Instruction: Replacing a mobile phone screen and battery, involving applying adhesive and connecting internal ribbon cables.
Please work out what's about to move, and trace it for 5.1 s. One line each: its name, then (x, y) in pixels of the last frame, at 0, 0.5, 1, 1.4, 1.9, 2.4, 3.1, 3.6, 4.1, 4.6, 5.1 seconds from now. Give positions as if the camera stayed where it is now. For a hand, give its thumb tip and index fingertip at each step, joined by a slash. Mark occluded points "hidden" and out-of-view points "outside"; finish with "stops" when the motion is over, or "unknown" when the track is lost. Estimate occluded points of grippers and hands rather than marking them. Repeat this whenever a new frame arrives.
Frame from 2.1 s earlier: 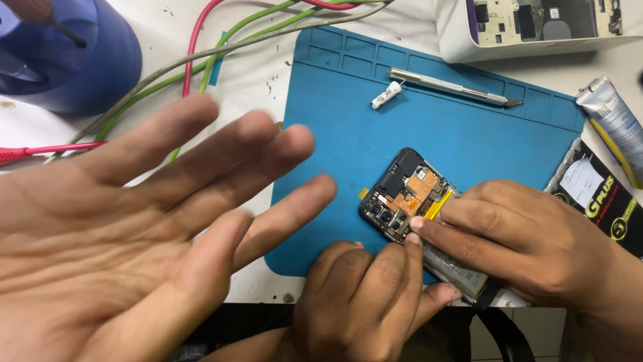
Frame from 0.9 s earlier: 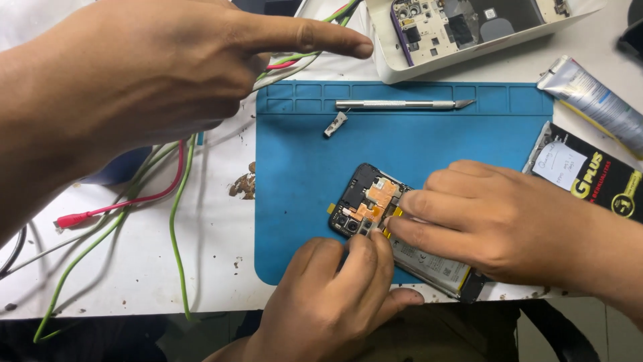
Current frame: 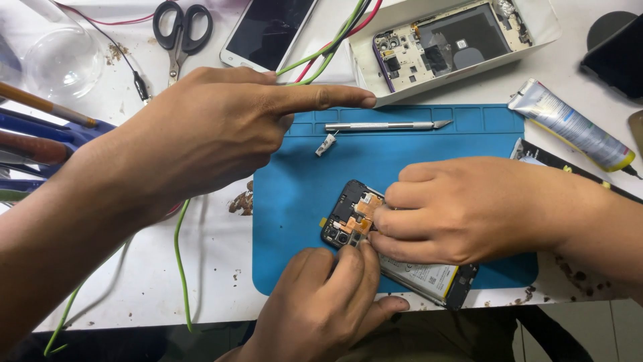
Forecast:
opened smartphone with exposed battery: (399, 244) (404, 281) (404, 281) (404, 281) (404, 281) (404, 281) (404, 262) (393, 246) stops
yellow and silver glue tube: (571, 125) (551, 119) (356, 199) (212, 234) hidden hidden hidden hidden hidden hidden hidden
left hand: (409, 300)/(370, 245) (409, 302)/(372, 252) (404, 311)/(368, 263) (406, 320)/(381, 265) (402, 322)/(360, 274) (362, 318)/(318, 292) (410, 310)/(372, 254) (405, 306)/(373, 251) (406, 304)/(373, 254) (394, 293)/(373, 250) (381, 283)/(373, 252)
right hand: (392, 240)/(388, 235) (523, 134)/(523, 94) (416, 204)/(381, 207) (300, 309)/outside unknown

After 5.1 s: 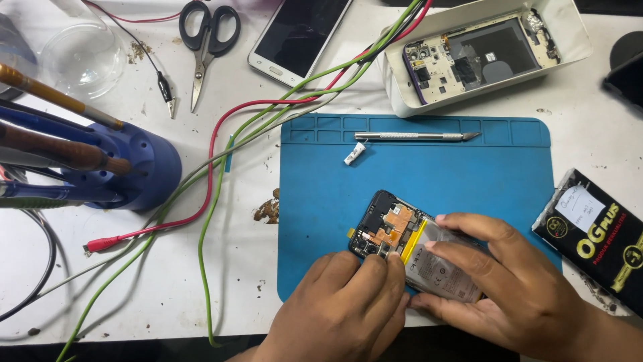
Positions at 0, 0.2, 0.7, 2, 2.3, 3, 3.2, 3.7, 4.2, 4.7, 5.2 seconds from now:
opened smartphone with exposed battery: (424, 254) (424, 248) (424, 236) (417, 256) (416, 255) (416, 253) (416, 251) (414, 257) (423, 261) (434, 260) (444, 262)
left hand: (409, 293)/(398, 261) (408, 290)/(399, 260) (401, 283)/(400, 256) (388, 281)/(390, 206) (386, 280)/(390, 204) (388, 277)/(391, 202) (389, 279)/(391, 203) (389, 278)/(392, 205) (391, 260)/(395, 265) (388, 267)/(399, 268) (396, 265)/(404, 261)
right hand: (419, 308)/(436, 245) (422, 304)/(426, 250) (421, 298)/(403, 254) (436, 285)/(421, 258) (436, 286)/(423, 257) (433, 291)/(420, 260) (435, 290)/(419, 257) (441, 285)/(420, 257) (444, 300)/(416, 260) (457, 309)/(447, 241) (469, 312)/(470, 236)

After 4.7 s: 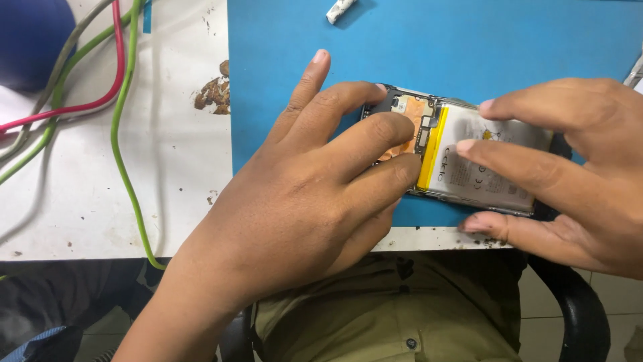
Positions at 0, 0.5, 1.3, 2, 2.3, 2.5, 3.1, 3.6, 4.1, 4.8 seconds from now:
opened smartphone with exposed battery: (457, 151) (465, 152) (471, 156) (453, 148) (444, 154) (443, 153) (472, 138) (414, 143) (432, 157) (440, 150)
left hand: (384, 172)/(400, 172) (395, 166)/(408, 161) (413, 171)/(412, 172) (400, 183)/(417, 170) (389, 198)/(421, 143) (392, 198)/(433, 120) (415, 186)/(458, 87) (401, 184)/(409, 117) (384, 204)/(429, 105) (388, 199)/(433, 97)
right hand: (470, 232)/(469, 144) (482, 237)/(501, 139) (476, 240)/(501, 146) (452, 197)/(447, 168) (449, 194)/(432, 162) (455, 196)/(429, 161) (478, 180)/(432, 151) (415, 171)/(373, 140) (441, 214)/(435, 184) (449, 215)/(437, 179)

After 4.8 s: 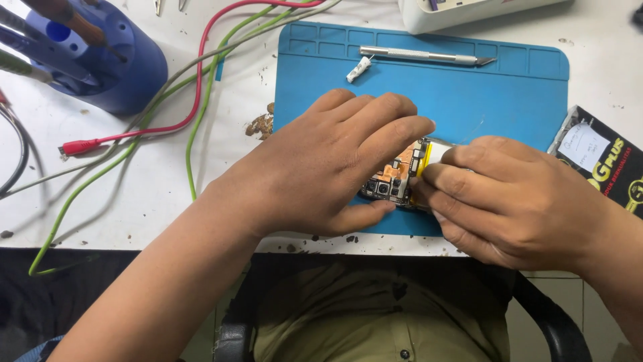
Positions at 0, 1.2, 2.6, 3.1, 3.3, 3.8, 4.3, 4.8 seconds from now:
opened smartphone with exposed battery: (430, 171) (390, 196) (436, 211) (440, 202) (441, 203) (439, 199) (429, 197) (437, 195)
left hand: (392, 208)/(424, 132) (359, 247)/(364, 208) (401, 254)/(384, 215) (409, 230)/(385, 209) (409, 210)/(386, 216) (414, 226)/(400, 203) (410, 235)/(417, 160) (400, 232)/(415, 145)
right hand: (439, 221)/(428, 195) (423, 232)/(405, 192) unknown

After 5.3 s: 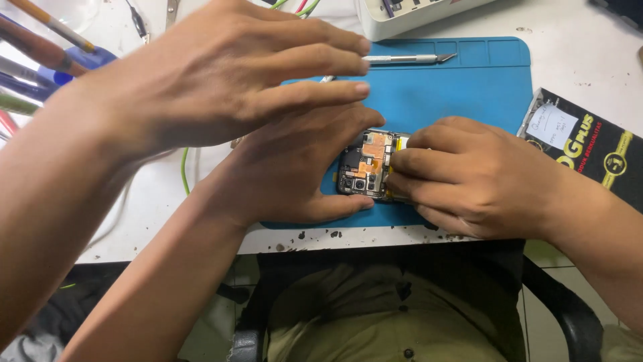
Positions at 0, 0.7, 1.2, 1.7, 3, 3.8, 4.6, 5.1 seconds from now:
opened smartphone with exposed battery: (400, 166) (415, 172) (416, 170) (415, 170) (432, 171) (409, 167) (411, 167) (413, 164)
left hand: (373, 203)/(377, 127) (374, 208)/(397, 118) (378, 209)/(383, 120) (376, 215)/(369, 112) (438, 203)/(495, 153) (424, 214)/(462, 177) (438, 213)/(452, 98) (436, 211)/(447, 91)
right hand: (407, 198)/(392, 184) (494, 233)/(497, 160) (460, 227)/(468, 156) (505, 226)/(525, 164) (452, 207)/(462, 187) (448, 174)/(437, 165) (443, 176)/(438, 168) (443, 207)/(444, 171)

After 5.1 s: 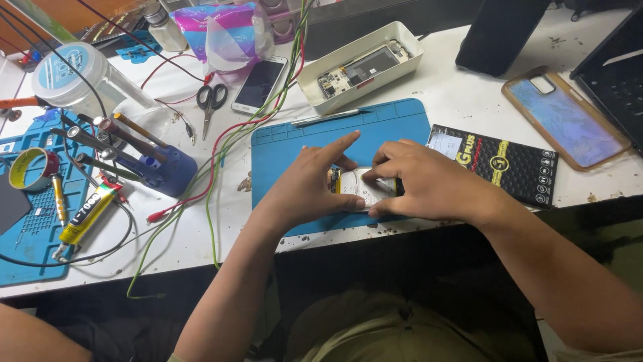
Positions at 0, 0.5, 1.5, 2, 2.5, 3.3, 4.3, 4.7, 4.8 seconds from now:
opened smartphone with exposed battery: (360, 188) (363, 190) (365, 191) (358, 190) (358, 190) (355, 193) (350, 193) (349, 174) (347, 170)
black OG Plus screen protector package: (494, 165) (494, 165) (494, 165) (494, 165) (477, 146) (464, 143) stops
left hand: (364, 210)/(355, 136) (357, 210)/(356, 132) (351, 193)/(347, 133) (329, 185)/(319, 150) (281, 166)/(286, 171) (279, 176)/(282, 161) (318, 225)/(311, 162) (316, 197)/(281, 122) (316, 190)/(273, 111)
right hand: (369, 208)/(371, 186) (386, 211)/(376, 186) (417, 173)/(399, 152) (501, 204)/(506, 149) (481, 183)/(494, 130) (382, 223)/(369, 175) (367, 221)/(348, 167) (365, 199)/(345, 154) (362, 192)/(346, 150)

